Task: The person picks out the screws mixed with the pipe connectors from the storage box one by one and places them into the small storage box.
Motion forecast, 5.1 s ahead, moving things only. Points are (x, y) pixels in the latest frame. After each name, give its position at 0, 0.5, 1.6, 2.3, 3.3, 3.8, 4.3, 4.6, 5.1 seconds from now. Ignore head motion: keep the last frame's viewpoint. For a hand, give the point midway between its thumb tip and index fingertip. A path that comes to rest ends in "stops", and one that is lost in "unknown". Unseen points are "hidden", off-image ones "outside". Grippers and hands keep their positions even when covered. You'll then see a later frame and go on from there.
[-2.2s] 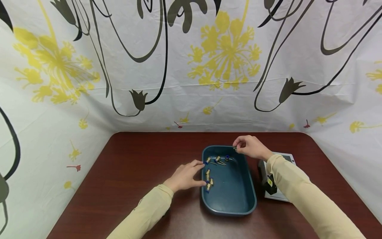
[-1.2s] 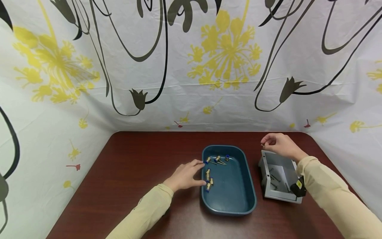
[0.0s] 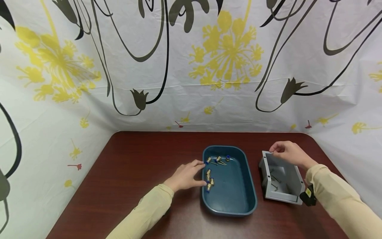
small dark metal screw: (214, 163) (214, 163) hidden hidden hidden (212, 166) (215, 160) (219, 156) (227, 151)
right hand: (275, 153) (250, 146) (215, 162) (215, 165) (215, 168) (217, 166) (220, 160) (222, 156) (231, 150)

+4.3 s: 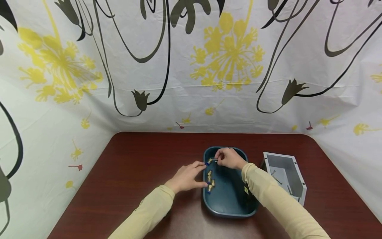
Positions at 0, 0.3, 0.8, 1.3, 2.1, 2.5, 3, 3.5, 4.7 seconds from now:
small dark metal screw: (216, 161) (220, 157) (228, 152) (243, 150) (263, 150) (272, 154) hidden hidden hidden
right hand: (221, 161) (224, 157) (232, 151) (247, 150) (269, 149) (277, 153) (282, 161) (264, 153) (222, 160)

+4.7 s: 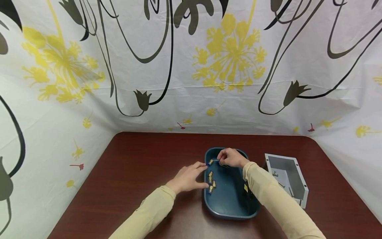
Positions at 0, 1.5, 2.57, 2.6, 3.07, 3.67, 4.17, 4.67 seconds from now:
small dark metal screw: hidden hidden (220, 163) (220, 163) (224, 158) (233, 154) (245, 151) (259, 151)
right hand: (223, 161) (224, 167) (224, 164) (224, 163) (227, 158) (237, 154) (249, 151) (262, 151)

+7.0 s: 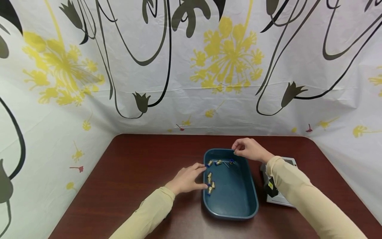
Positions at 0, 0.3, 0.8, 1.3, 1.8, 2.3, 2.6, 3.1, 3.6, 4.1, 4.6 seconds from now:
small dark metal screw: (226, 165) (226, 165) hidden hidden hidden hidden hidden (222, 167) (221, 161) (224, 157) (232, 156)
right hand: (237, 152) (229, 156) (226, 160) (228, 162) (227, 163) (226, 165) (226, 166) (225, 167) (224, 161) (228, 157) (236, 155)

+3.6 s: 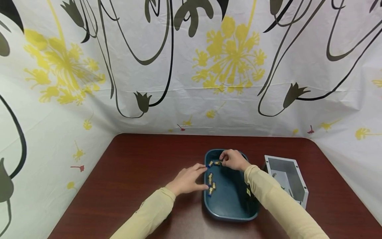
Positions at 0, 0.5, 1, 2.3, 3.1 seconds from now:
small dark metal screw: (222, 162) (225, 158) (234, 157) (271, 158) hidden
right hand: (225, 162) (229, 157) (238, 156) (274, 159) (280, 161)

